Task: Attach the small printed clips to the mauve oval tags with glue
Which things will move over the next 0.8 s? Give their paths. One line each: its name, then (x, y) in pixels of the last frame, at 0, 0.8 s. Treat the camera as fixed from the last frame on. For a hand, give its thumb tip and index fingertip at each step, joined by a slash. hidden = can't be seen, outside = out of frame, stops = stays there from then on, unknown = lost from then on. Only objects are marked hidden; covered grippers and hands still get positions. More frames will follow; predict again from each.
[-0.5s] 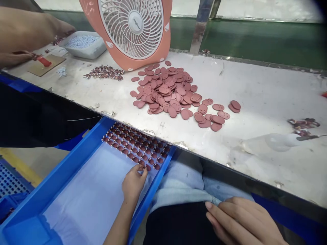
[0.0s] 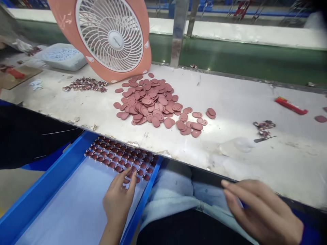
clear glue bottle with needle tip: (239, 145) (247, 149)
left hand: (136, 173)/(134, 171) (188, 148)/(183, 132)
right hand: (227, 188)/(226, 186) (227, 152)/(232, 144)

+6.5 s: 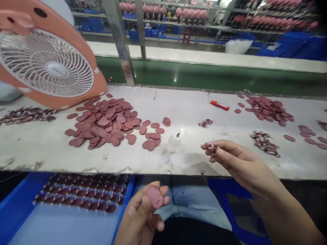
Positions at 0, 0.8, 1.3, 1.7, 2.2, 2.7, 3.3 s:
mauve oval tag: (155, 197) (158, 215) (160, 216) (159, 212) (157, 213) (155, 214) (149, 216)
small printed clip: (213, 150) (164, 212) (163, 216) (162, 219) (161, 222) (158, 222) (151, 221)
left hand: (152, 193)/(155, 186) (155, 208)/(167, 215) (158, 205)/(169, 210) (158, 202)/(167, 206) (154, 206)/(164, 210) (153, 207)/(162, 210) (145, 211)/(155, 215)
right hand: (213, 148)/(204, 148) (169, 215)/(159, 217) (170, 220)/(159, 224) (171, 218)/(168, 232) (171, 217)/(163, 228) (169, 217)/(158, 225) (158, 233)/(146, 222)

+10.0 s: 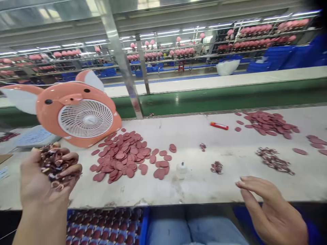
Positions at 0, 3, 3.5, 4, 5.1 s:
bunch of small printed clips: (54, 165) (214, 168) stops
right hand: (242, 193)/(244, 188) (192, 141)/(191, 138) (168, 144)/(166, 142) (194, 178)/(193, 160) (181, 177)/(183, 163)

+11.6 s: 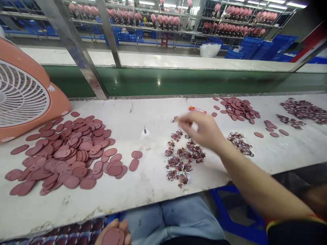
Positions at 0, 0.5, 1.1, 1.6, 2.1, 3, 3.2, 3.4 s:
small printed clip: (176, 119) (189, 198) outside outside outside outside outside outside
right hand: (177, 125)/(176, 123) (198, 203)/(188, 198) outside outside outside outside outside outside

